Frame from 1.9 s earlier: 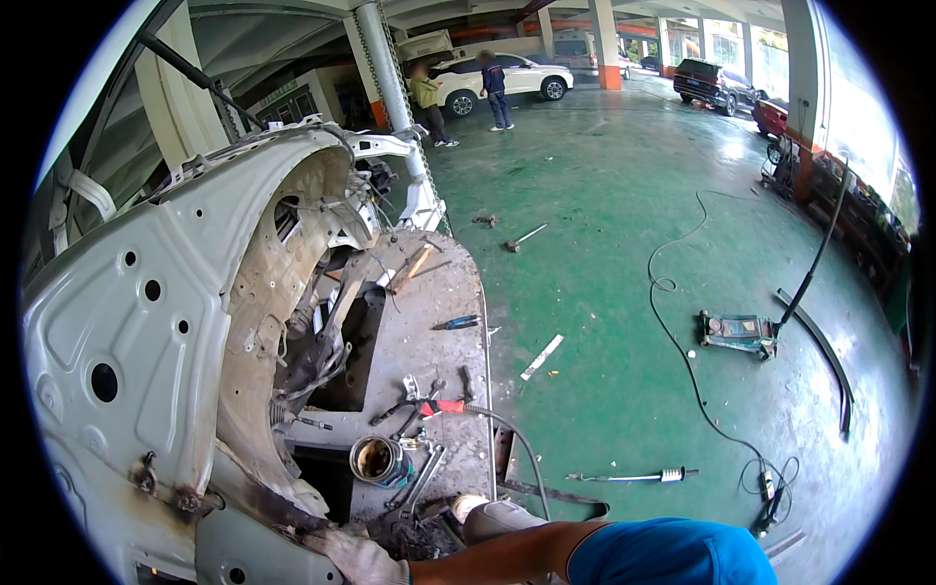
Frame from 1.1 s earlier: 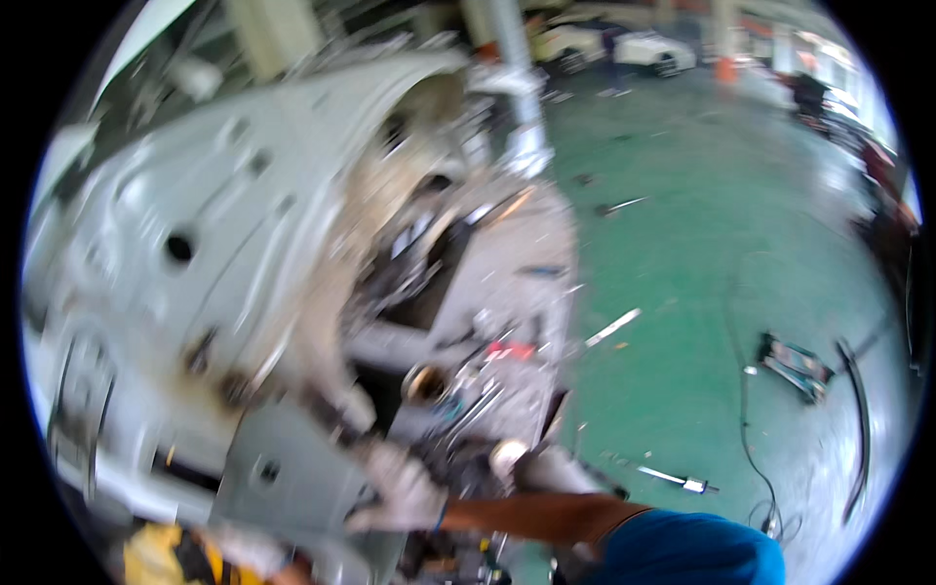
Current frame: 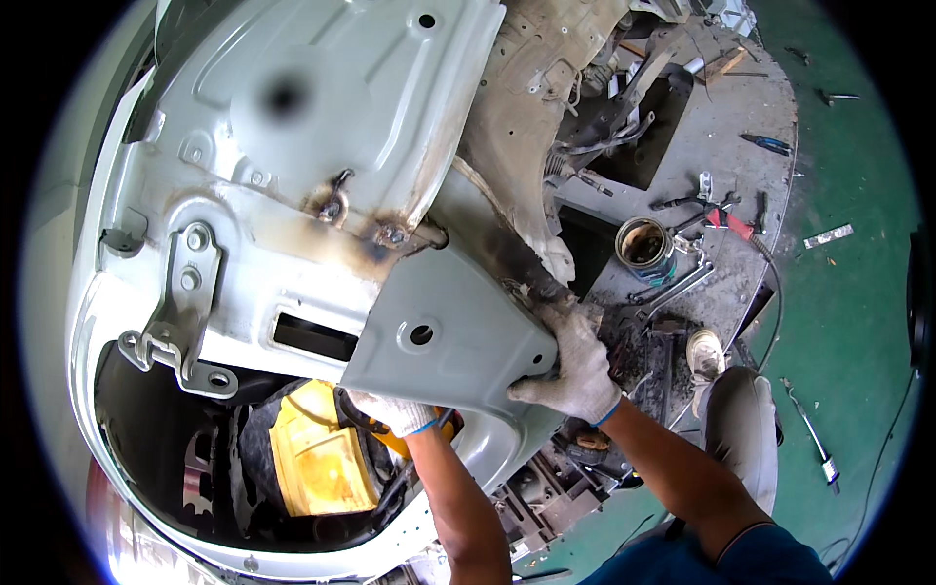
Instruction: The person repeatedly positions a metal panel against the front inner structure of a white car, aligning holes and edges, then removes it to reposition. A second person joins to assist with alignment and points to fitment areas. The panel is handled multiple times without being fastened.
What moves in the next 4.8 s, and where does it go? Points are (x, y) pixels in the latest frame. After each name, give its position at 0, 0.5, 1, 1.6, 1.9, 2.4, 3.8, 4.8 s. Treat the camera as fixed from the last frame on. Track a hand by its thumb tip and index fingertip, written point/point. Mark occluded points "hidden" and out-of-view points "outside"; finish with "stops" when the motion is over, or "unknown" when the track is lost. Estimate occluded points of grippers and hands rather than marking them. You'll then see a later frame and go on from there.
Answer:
gray sheet-metal body panel: (474, 366) (447, 377) (417, 369) (439, 354) (437, 354) (412, 334) (420, 337) (423, 353)
left hand: (349, 367)/(359, 345) (376, 348)/(351, 339) (352, 345)/(325, 330) (345, 335)/(341, 325) (349, 338)/(336, 338) (347, 337)/(326, 340) (342, 326)/(333, 324) (334, 333)/(331, 323)
right hand: (515, 391)/(541, 307) (518, 389)/(546, 300) (518, 387)/(546, 307) (523, 382)/(551, 307) (525, 394)/(580, 323) (565, 406)/(574, 407) (572, 398)/(585, 385) (481, 407)/(548, 338)

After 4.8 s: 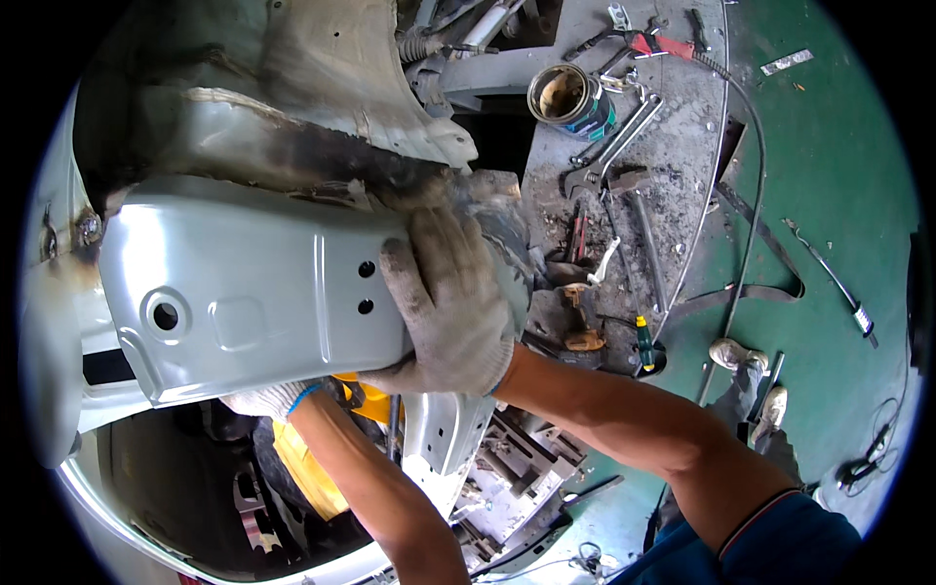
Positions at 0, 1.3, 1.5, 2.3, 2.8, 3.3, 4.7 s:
gray sheet-metal body panel: (292, 319) (301, 301) (306, 296) (309, 287) (312, 281) (317, 283) (331, 288)
left hand: (221, 335)/(222, 325) (222, 336)/(230, 321) (225, 334)/(231, 320) (213, 325)/(229, 316) (226, 323)/(242, 298) (229, 325)/(255, 301) (237, 327)/(250, 306)
right hand: (367, 364)/(392, 238) (351, 352)/(312, 207) (369, 337)/(331, 202) (392, 306)/(362, 178) (400, 297)/(365, 164) (402, 313)/(387, 164) (413, 296)/(395, 171)

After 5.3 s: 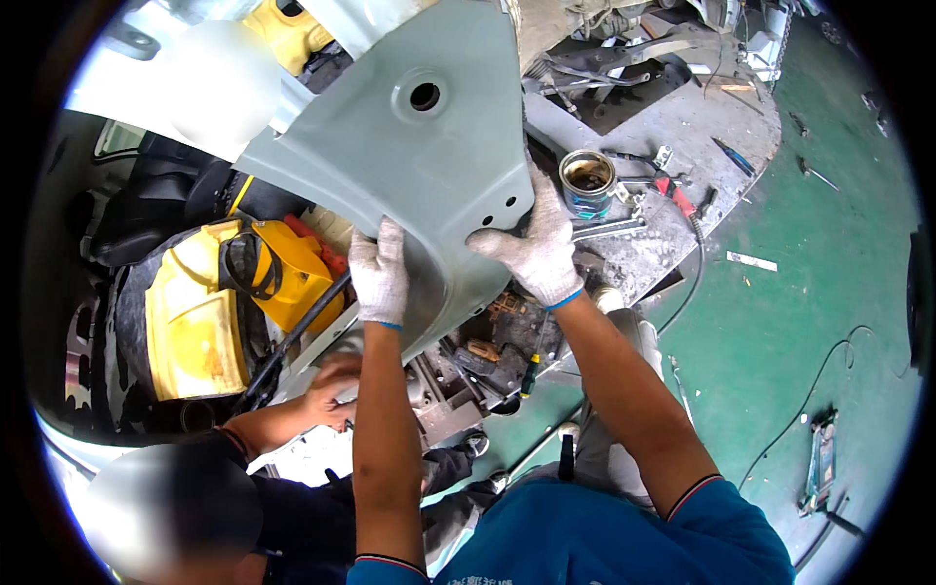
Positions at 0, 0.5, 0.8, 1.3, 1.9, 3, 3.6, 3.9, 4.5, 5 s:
gray sheet-metal body panel: (427, 183) (427, 186) (412, 192) (431, 183) (459, 177) (447, 182) (462, 177) (467, 183) (471, 176) (482, 175)
left hand: (391, 219)/(383, 207) (378, 220)/(382, 218) (369, 219)/(378, 217) (383, 217)/(387, 221) (398, 208)/(396, 206) (395, 211)/(390, 204) (400, 205)/(384, 213) (407, 203)/(393, 214) stops
right hand: (470, 240)/(516, 162) (464, 243)/(510, 165) (464, 241)/(514, 163) (468, 237)/(510, 165) (484, 236)/(526, 164) (485, 246)/(509, 171) (497, 244)/(518, 174) (501, 242)/(531, 165) (516, 232)/(538, 165) (529, 246)/(549, 204)

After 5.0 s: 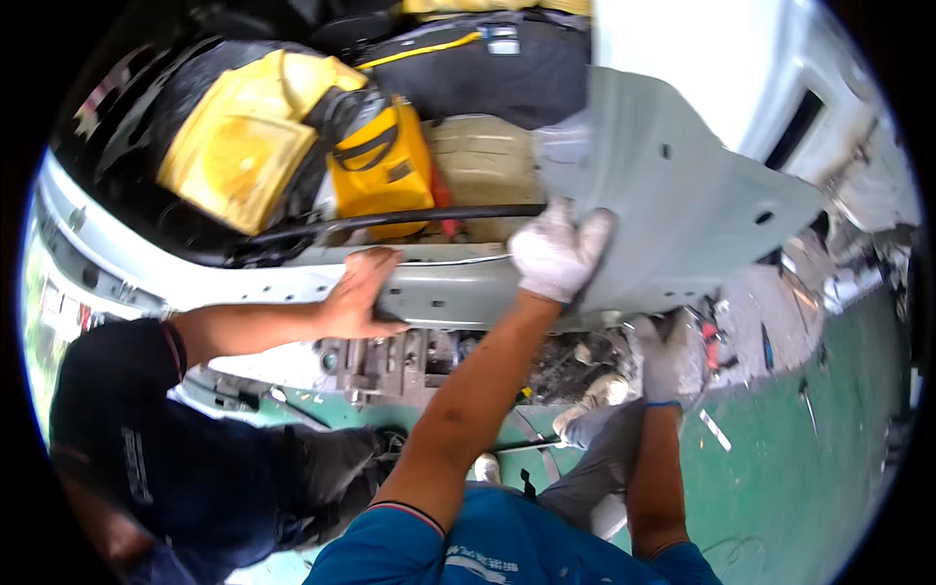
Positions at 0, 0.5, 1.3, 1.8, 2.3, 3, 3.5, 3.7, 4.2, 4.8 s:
gray sheet-metal body panel: (651, 241) (590, 220) (582, 210) (586, 212) (588, 216) (587, 216) (577, 207) (587, 213) (601, 236) (620, 223)
left hand: (595, 212)/(566, 207) (527, 189)/(534, 183) (541, 193)/(531, 175) (536, 189)/(527, 173) (539, 189)/(531, 175) (536, 189)/(526, 173) (558, 202)/(546, 192) (564, 209)/(554, 196) (572, 213)/(554, 202) (583, 215)/(559, 196)
right hand: (634, 317)/(662, 295) (545, 343)/(546, 339) (544, 334)/(542, 324) (577, 335)/(576, 332) (577, 333)/(576, 331) (602, 325)/(599, 318) (629, 322)/(616, 297) (633, 326)/(618, 301) (613, 327)/(614, 309) (602, 332)/(605, 327)

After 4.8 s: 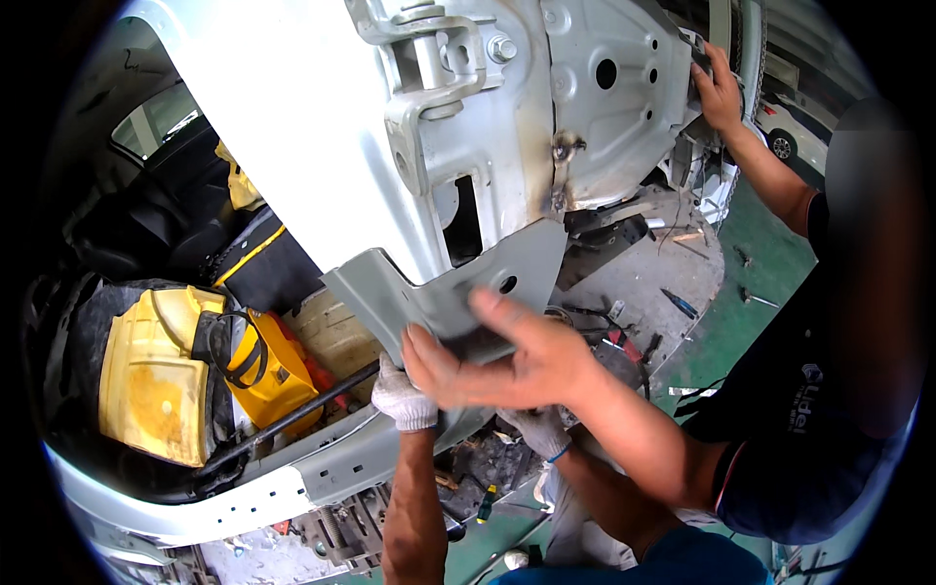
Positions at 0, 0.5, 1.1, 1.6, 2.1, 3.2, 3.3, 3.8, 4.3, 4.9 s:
gray sheet-metal body panel: (456, 329) (432, 324) (450, 328) (451, 328) (473, 321) (471, 347) (474, 347) (474, 348) (472, 346) (458, 348)

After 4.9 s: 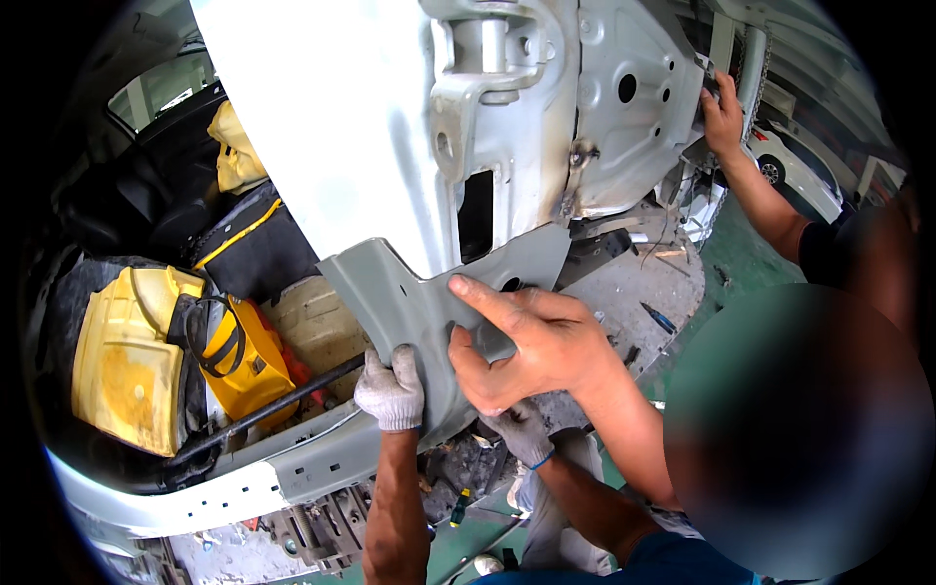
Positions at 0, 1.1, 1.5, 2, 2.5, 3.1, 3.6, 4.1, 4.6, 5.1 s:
gray sheet-metal body panel: (443, 348) (428, 353) (442, 352) (428, 340) (445, 355) (458, 348) (457, 348) (448, 354) (445, 360) (448, 371)
left hand: (403, 344)/(384, 348) (394, 357)/(371, 349) (394, 357)/(374, 351) (396, 355)/(380, 346) (397, 355)/(376, 351) (407, 355)/(373, 344) (404, 357)/(370, 342) (400, 358)/(364, 342) (396, 347)/(346, 322) (401, 341)/(346, 319)
right hand: (474, 422)/(472, 410) (492, 322)/(490, 261) (522, 317)/(530, 256) (462, 387)/(476, 309) (494, 386)/(509, 365) (486, 396)/(501, 382) (484, 397)/(502, 377) (483, 397)/(498, 378) (477, 400)/(491, 381) (474, 406)/(486, 388)

